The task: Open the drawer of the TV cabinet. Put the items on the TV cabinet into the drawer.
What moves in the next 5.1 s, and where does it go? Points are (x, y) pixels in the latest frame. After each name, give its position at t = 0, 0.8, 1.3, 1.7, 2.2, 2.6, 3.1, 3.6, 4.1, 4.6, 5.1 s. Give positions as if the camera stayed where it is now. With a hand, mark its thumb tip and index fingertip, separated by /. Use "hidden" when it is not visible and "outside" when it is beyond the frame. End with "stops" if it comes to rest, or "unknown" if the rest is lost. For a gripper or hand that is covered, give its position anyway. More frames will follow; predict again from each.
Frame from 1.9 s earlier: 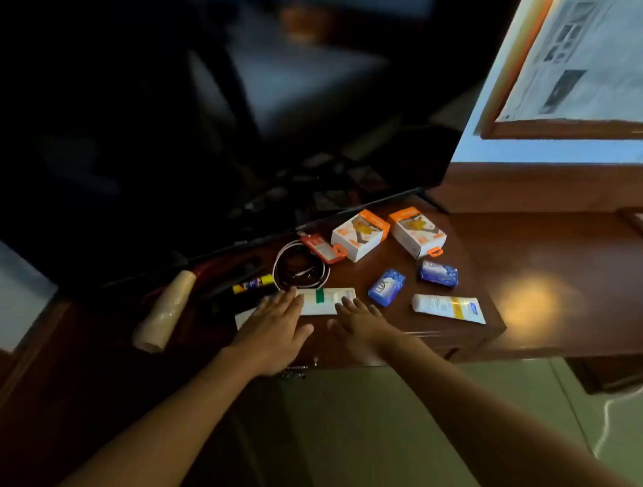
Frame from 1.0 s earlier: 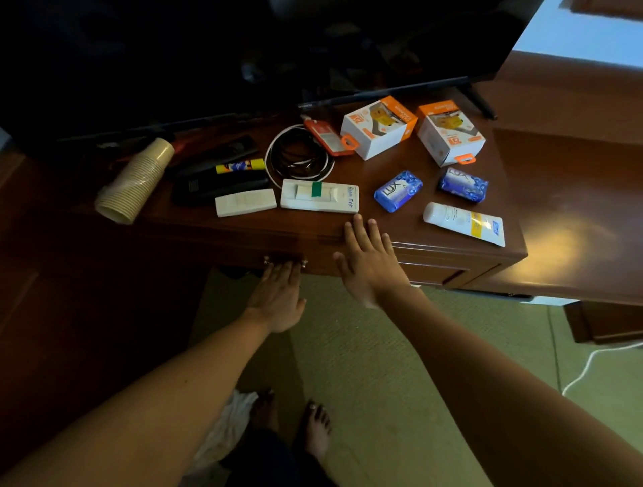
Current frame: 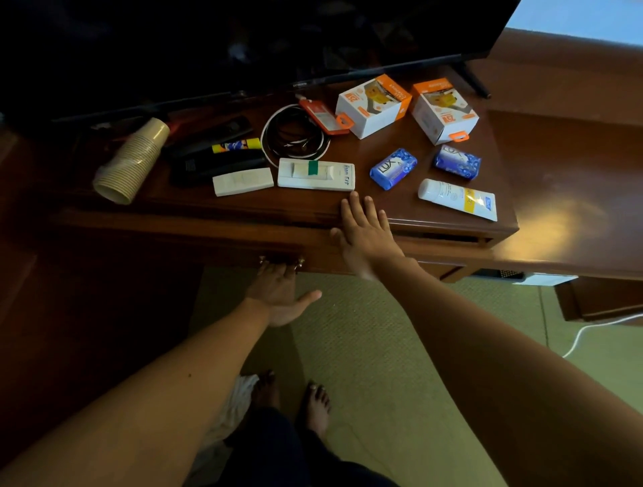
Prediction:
wooden drawer with white bottom: (281, 244) (267, 269) (266, 281) (266, 286) (262, 287) (333, 294) stops
orange and white charger box: (373, 105) (373, 105) (373, 105) (373, 105) (373, 105) (373, 105) (373, 105) (373, 105) (373, 105) (372, 99) (392, 106)
left hand: (320, 291)/(293, 259) (318, 368)/(286, 327) (317, 407)/(283, 358) (313, 420)/(283, 372) (313, 420)/(281, 387) (318, 403)/(293, 396) (336, 276)/(328, 252) (361, 190)/(352, 175) (401, 116)/(397, 98) (394, 116)/(401, 87) (399, 117)/(411, 116)
right hand: (334, 227)/(346, 197) (332, 230)/(346, 199) (332, 233)/(347, 202) (330, 235)/(347, 204) (328, 236)/(347, 203) (334, 247)/(346, 210) (361, 261)/(358, 230) (394, 196)/(398, 179) (442, 118)/(457, 108) (452, 130)/(453, 103) (481, 122)/(464, 100)

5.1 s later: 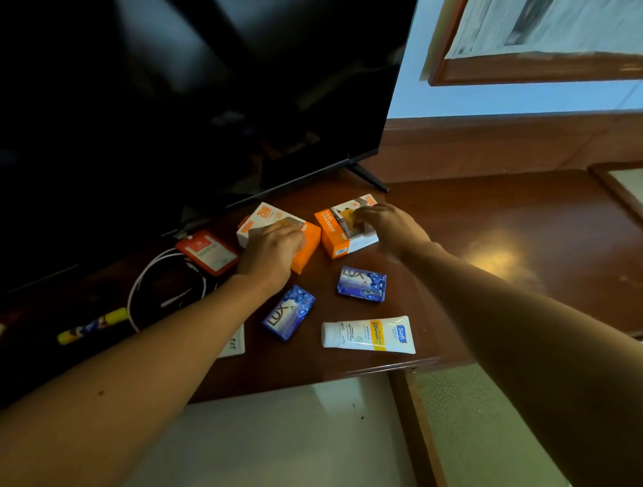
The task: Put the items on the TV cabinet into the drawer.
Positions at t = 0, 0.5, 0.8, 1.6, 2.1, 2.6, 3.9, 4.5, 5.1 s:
orange and white charger box: (279, 235) (283, 237) (291, 233) (295, 251) (281, 407) (293, 481) outside outside outside
orange and white charger box: (350, 225) (350, 227) (357, 223) (365, 255) (372, 449) outside outside outside outside
left hand: (284, 252)/(299, 248) (307, 239)/(287, 223) (303, 237)/(303, 211) (329, 274)/(289, 230) (315, 470)/(272, 397) outside/(287, 471) outside/(341, 447) outside/(329, 454) (297, 329)/(296, 304)
right hand: (378, 236)/(355, 214) (330, 222)/(350, 208) (348, 227)/(336, 198) (333, 272)/(367, 230) (337, 469)/(377, 403) outside/(383, 477) outside/(374, 442) outside/(372, 441) (357, 328)/(348, 307)

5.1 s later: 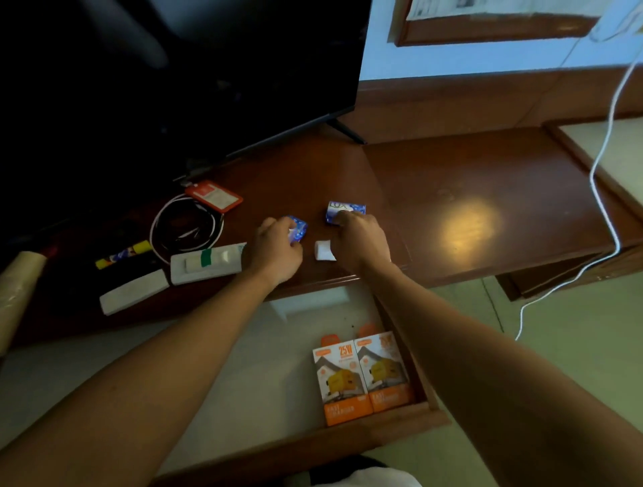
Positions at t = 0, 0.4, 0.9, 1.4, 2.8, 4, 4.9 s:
blue Lux soap bar: (292, 232) (294, 229) (287, 246) (286, 358) (304, 406) (294, 417) (294, 417)
blue Lux soap bar: (346, 212) (335, 212) (315, 207) (314, 311) (294, 333) (293, 361) (287, 361)
left hand: (295, 241)/(293, 224) (300, 242)/(290, 213) (302, 256)/(283, 228) (302, 367)/(283, 328) (300, 401)/(304, 377) (257, 398)/(256, 368) (149, 303)/(144, 275)
right hand: (343, 237)/(335, 225) (331, 224)/(334, 201) (308, 218)/(319, 194) (305, 318)/(317, 296) (286, 326)/(301, 313) (285, 359)/(292, 342) (206, 298)/(200, 257)

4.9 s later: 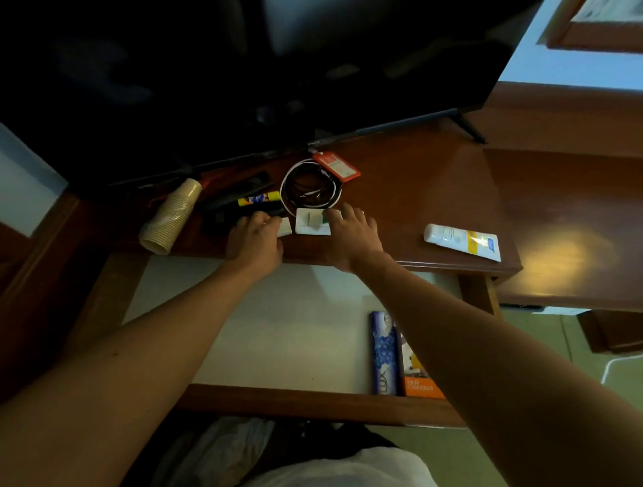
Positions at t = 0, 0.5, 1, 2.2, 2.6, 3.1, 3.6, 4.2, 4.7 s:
small white remote: (276, 229) (274, 229) (286, 238) (321, 338) (322, 353) (336, 361) (330, 368) stops
white remote with green tape: (323, 222) (328, 222) (330, 240) (348, 352) (356, 355) (358, 354) (352, 356) (307, 341) (307, 341)
left hand: (278, 242)/(277, 218) (273, 239)/(270, 215) (288, 249)/(279, 231) (328, 341)/(318, 319) (327, 345)/(321, 323) (335, 357)/(334, 336) (322, 341)/(324, 319) (214, 224)/(221, 211) (220, 198)/(231, 186)
right hand: (326, 249)/(327, 213) (328, 236)/(326, 207) (318, 262)/(338, 225) (334, 354)/(358, 327) (338, 351)/(351, 318) (350, 339)/(354, 317) (345, 337)/(345, 313) (250, 241)/(245, 218) (251, 232)/(242, 204)

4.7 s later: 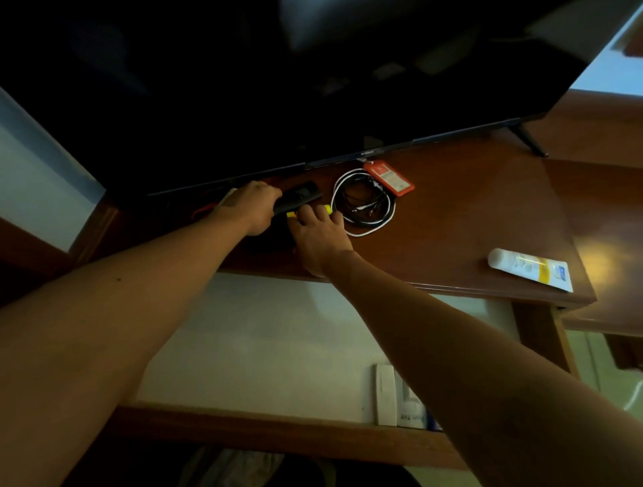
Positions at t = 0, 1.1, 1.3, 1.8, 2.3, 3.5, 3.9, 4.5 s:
slim black remote: (286, 201) (282, 197) (289, 207) (318, 282) (323, 335) (327, 372) (335, 372) (340, 373)
rounded black remote: (286, 233) (322, 243) (335, 251) (367, 317) (365, 357) (361, 378) stops
left hand: (269, 211)/(279, 197) (271, 218)/(270, 202) (284, 232)/(276, 213) (319, 311)/(309, 285) (326, 365)/(312, 335) (335, 371)/(320, 311) (343, 379)/(334, 320) (348, 379)/(338, 321)
right hand: (302, 249)/(293, 218) (326, 259)/(326, 224) (337, 264)/(344, 236) (359, 332)/(375, 299) (353, 366)/(371, 350) (343, 352)/(355, 315) (351, 353)/(361, 333) (351, 357)/(359, 332)

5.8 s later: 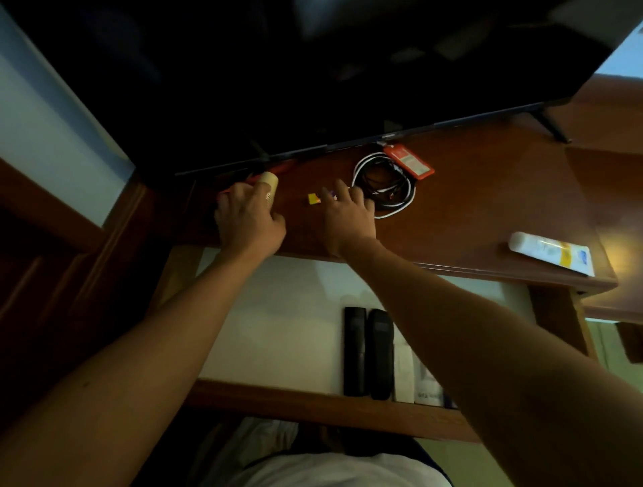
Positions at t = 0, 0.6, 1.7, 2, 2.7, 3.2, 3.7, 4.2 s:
wrapped stack of paper cups: (253, 206) (285, 243) (323, 347) (324, 347) stops
yellow glue stick: (330, 197) (324, 229) (339, 370) (340, 371) (340, 374) (342, 369) stops
white tube with yellow stripe: (553, 252) (553, 252) (553, 252) (553, 252) (553, 252) (553, 252) (558, 254) (403, 285)
left hand: (274, 215)/(266, 190) (300, 260)/(281, 224) (324, 352)/(321, 318) (324, 355)/(319, 319) (332, 354)/(320, 320) (388, 272)/(388, 244) (384, 255)/(362, 221) (310, 246)/(302, 220)
right hand: (329, 220)/(325, 184) (319, 240)/(325, 225) (338, 356)/(340, 346) (338, 358)/(341, 351) (347, 360)/(345, 343) (480, 288)/(484, 265) (521, 260)/(527, 229) (353, 307)/(348, 273)

